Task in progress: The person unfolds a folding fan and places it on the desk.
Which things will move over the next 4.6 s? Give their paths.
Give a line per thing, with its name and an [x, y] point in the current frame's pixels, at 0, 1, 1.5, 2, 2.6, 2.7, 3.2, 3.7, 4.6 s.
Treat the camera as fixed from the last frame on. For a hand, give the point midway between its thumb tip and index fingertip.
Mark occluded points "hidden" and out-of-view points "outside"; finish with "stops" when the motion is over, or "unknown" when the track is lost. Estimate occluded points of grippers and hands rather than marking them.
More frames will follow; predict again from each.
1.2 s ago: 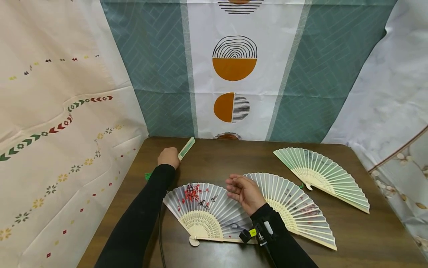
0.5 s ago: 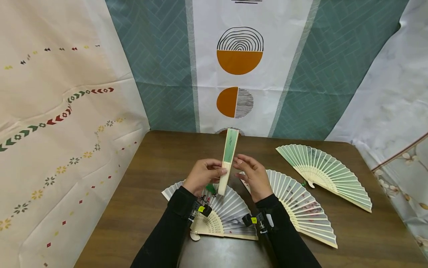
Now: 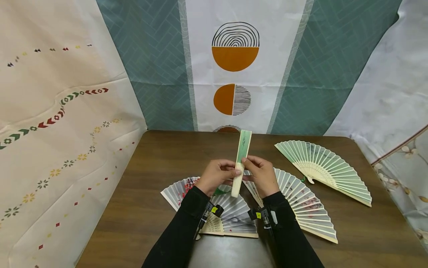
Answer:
light green folding fan: [241, 162] [240, 155] [239, 150] [238, 144] [237, 142] [236, 140] [235, 136] [234, 133] [233, 132]
left hand: [239, 170] [233, 166] [226, 161] [222, 157] [217, 156] [217, 155] [215, 152] [212, 152] [211, 151]
right hand: [241, 158] [244, 161] [251, 158] [254, 157] [256, 155] [256, 155] [259, 156] stops

